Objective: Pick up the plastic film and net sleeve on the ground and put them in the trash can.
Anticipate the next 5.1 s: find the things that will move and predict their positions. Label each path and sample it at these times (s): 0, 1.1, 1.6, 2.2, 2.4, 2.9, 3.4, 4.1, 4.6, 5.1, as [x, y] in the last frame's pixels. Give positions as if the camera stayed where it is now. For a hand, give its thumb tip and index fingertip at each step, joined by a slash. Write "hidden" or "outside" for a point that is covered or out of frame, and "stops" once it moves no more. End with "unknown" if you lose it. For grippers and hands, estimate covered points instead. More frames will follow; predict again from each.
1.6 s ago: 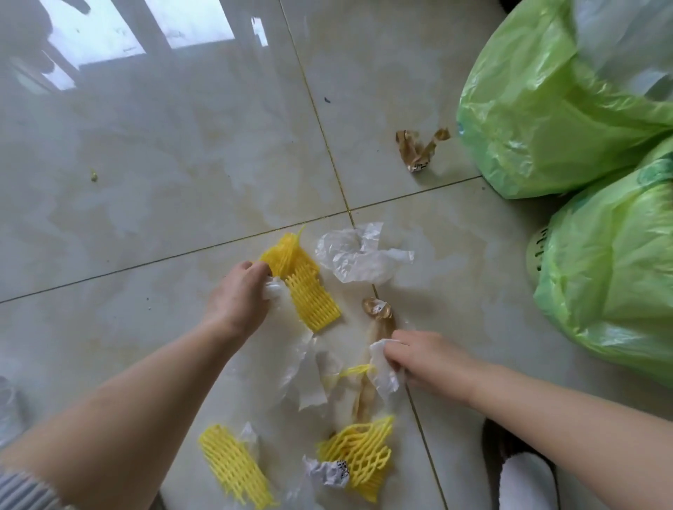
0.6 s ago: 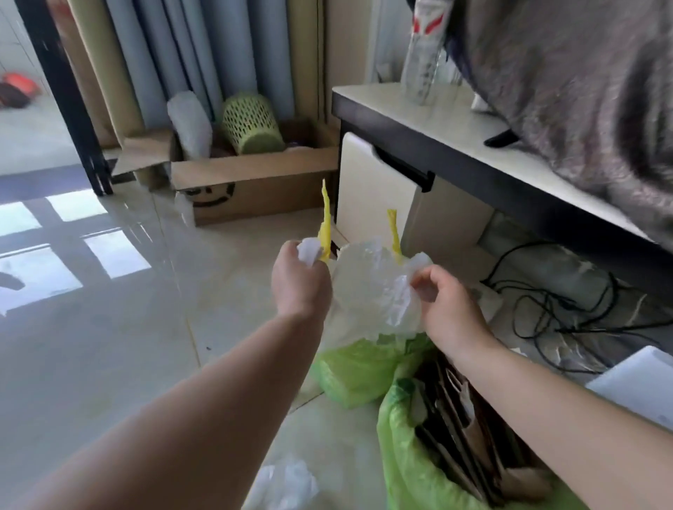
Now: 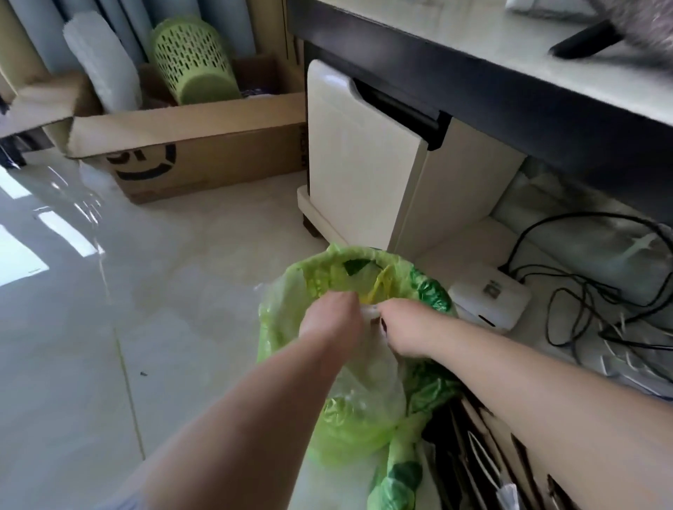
clear plastic bag with yellow strips: [373, 363] [372, 305] [372, 305] [372, 305] [372, 305] [372, 305] [372, 305] hidden hidden hidden
crumpled brown tape scrap: [233, 420] [233, 420] [232, 400] [227, 501] outside outside [321, 470] [385, 350] [405, 311] [405, 311]
crumpled clear plastic film: outside outside outside [184, 507] [187, 470] outside [104, 320] [348, 304] [335, 315] hidden
small translucent plastic film: outside outside outside outside outside outside [283, 427] [375, 325] [355, 355] hidden
orange-yellow foam net piece: outside outside outside outside outside outside outside [270, 404] [336, 366] [336, 366]
left hand: [348, 317]/[351, 312] outside outside outside outside outside [136, 427]/[106, 434] [343, 346]/[357, 333] [265, 380]/[277, 326] outside
right hand: [384, 330]/[377, 329] outside/[177, 465] [238, 435]/[227, 407] outside outside outside [277, 415]/[261, 426] [353, 346]/[363, 296] [342, 382]/[363, 276] outside

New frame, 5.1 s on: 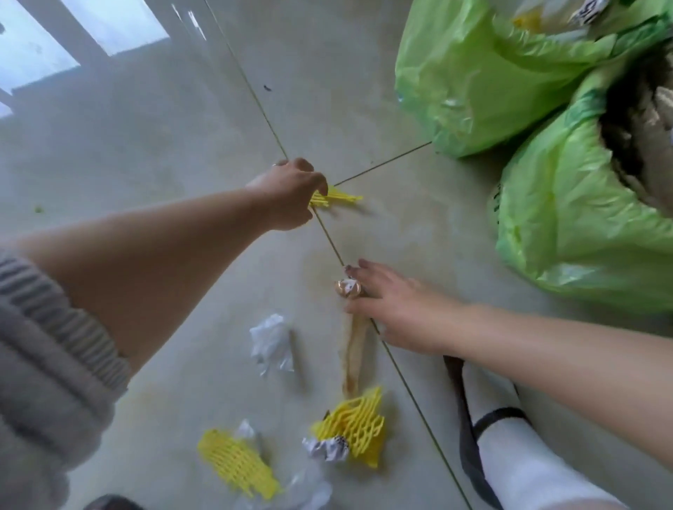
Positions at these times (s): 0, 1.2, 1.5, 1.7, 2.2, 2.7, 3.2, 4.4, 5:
triangular yellow foam net piece: [328, 196] [239, 339] [251, 462] outside outside outside outside outside outside
long brown tape strip: [353, 336] [366, 319] [310, 343] [262, 368] [258, 354] [255, 344] [81, 430] outside [234, 60]
wide yellow foam net sleeve: [354, 425] [308, 308] [272, 328] [244, 334] [254, 318] [176, 373] [72, 447] [19, 433] [247, 128]
narrow yellow foam net sleeve: [239, 463] [239, 463] [239, 463] [239, 463] outside [289, 503] outside outside [93, 91]
clear plastic film strip: [300, 491] [300, 491] [300, 491] [300, 491] [300, 491] outside outside outside outside
crinkled clear plastic wrapper: hidden hidden outside outside outside outside outside outside [213, 76]
left hand: [309, 208]/[325, 188] [247, 363]/[225, 348] [246, 493]/[227, 469] outside outside [317, 500]/[334, 476] outside outside [104, 61]/[92, 64]
right hand: [381, 319]/[342, 298] [387, 318]/[406, 325] [325, 349]/[342, 334] [278, 365]/[281, 360] [254, 336]/[247, 324] [271, 333]/[262, 321] [99, 433]/[68, 393] outside [226, 77]/[227, 57]

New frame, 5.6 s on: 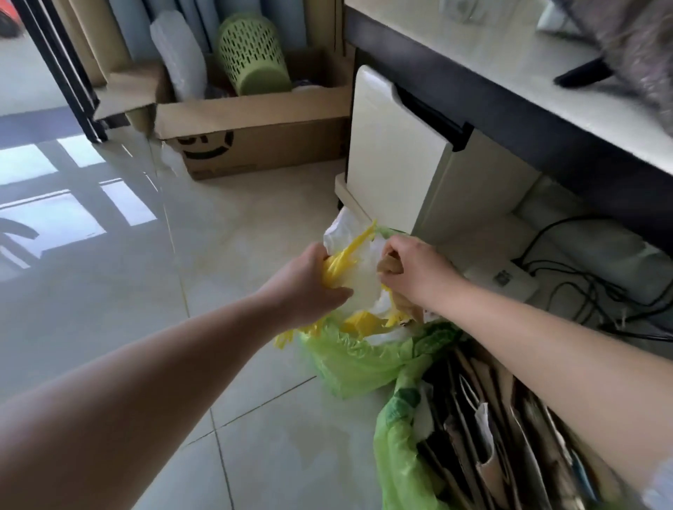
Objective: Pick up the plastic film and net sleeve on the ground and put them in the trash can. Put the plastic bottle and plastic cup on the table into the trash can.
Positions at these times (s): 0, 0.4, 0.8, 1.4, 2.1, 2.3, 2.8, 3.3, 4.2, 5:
triangular yellow foam net piece: [345, 258] [377, 274] [377, 293] [387, 281] [376, 281] stops
long brown tape strip: [397, 284] [404, 312] [392, 328] [411, 313] [405, 300] [412, 292] stops
clear plastic film strip: [345, 231] [379, 248] hidden hidden hidden hidden hidden hidden hidden hidden
crinkled clear plastic wrapper: [379, 282] [391, 291] hidden hidden hidden hidden hidden hidden hidden hidden
left hand: [353, 287]/[339, 257] [368, 297]/[361, 293] [367, 315]/[363, 314] [392, 301]/[377, 284] [381, 273]/[380, 242] [380, 249]/[377, 225] unknown
right hand: [381, 274]/[383, 261] [392, 287]/[390, 285] [388, 309]/[386, 305] [388, 297]/[399, 306] [382, 246]/[387, 254] [390, 244]/[390, 238] unknown

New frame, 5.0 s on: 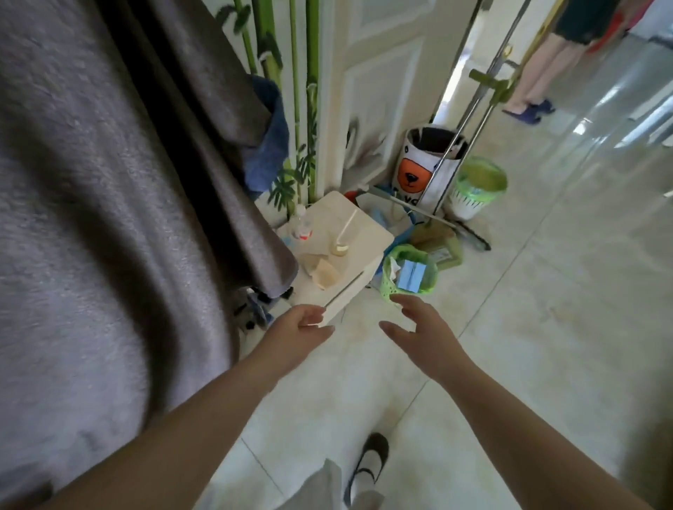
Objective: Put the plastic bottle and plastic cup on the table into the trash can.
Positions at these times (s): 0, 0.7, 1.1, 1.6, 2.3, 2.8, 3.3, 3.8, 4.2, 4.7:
clear plastic bottle with white cap: [302, 224] [302, 224] [302, 224] [300, 223] [361, 294] outside outside hidden hidden hidden
clear plastic cup with straw: [340, 244] [340, 244] [340, 244] [338, 249] [363, 259] [267, 470] outside outside outside outside
left hand: [332, 325]/[329, 311] [337, 224]/[312, 222] [315, 221]/[282, 219] [312, 222]/[287, 221] [377, 281]/[338, 299] outside outside unknown
right hand: [380, 321]/[389, 292] [369, 231]/[381, 206] [348, 245]/[350, 215] [344, 241]/[338, 213] [408, 260]/[373, 221] outside/[243, 507] outside unknown

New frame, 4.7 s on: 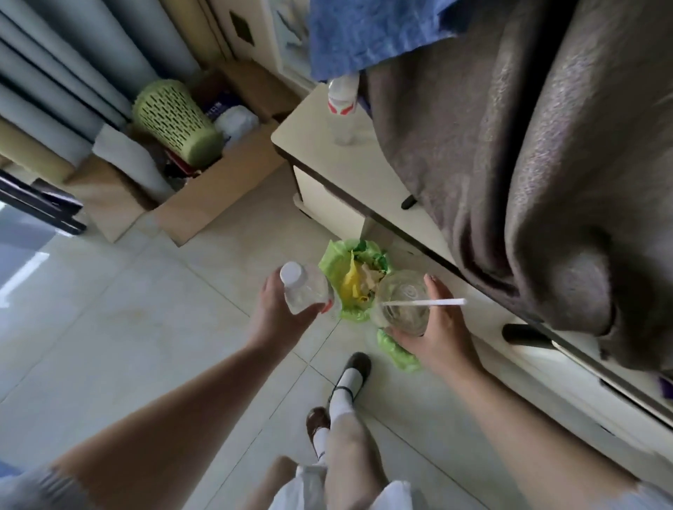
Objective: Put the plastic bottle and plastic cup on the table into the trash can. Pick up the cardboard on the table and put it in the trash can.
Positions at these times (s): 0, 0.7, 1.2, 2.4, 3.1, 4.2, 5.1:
clear plastic bottle with white cap: [305, 289] [341, 265] [342, 263] hidden hidden hidden hidden
clear plastic cup with straw: [405, 303] [364, 286] [365, 286] hidden hidden hidden hidden
left hand: [322, 306]/[294, 270] [345, 275]/[340, 250] [345, 277]/[337, 241] outside outside outside outside
right hand: [384, 329]/[426, 279] [349, 294]/[380, 278] [351, 292]/[384, 283] outside outside outside outside

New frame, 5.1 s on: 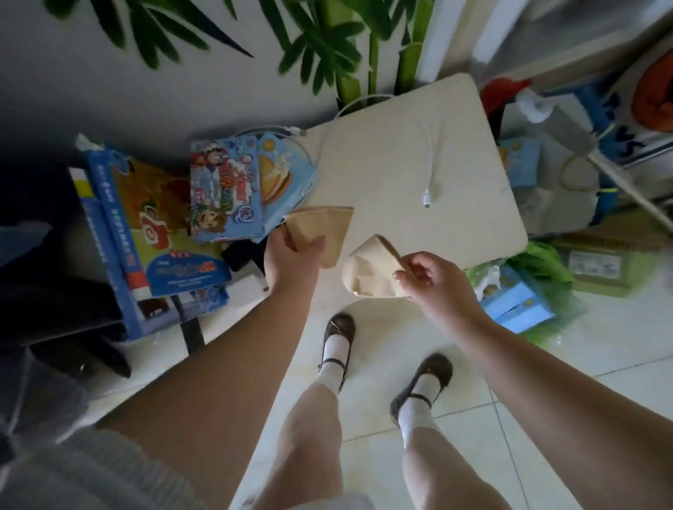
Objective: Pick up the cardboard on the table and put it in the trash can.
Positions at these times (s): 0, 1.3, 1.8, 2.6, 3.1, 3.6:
flat brown cardboard piece: [321, 233] outside outside outside outside outside
folded tan cardboard piece: [374, 269] outside outside outside outside outside
left hand: [324, 235]/[302, 229] outside outside outside outside outside
right hand: [396, 272]/[395, 272] outside outside outside outside outside

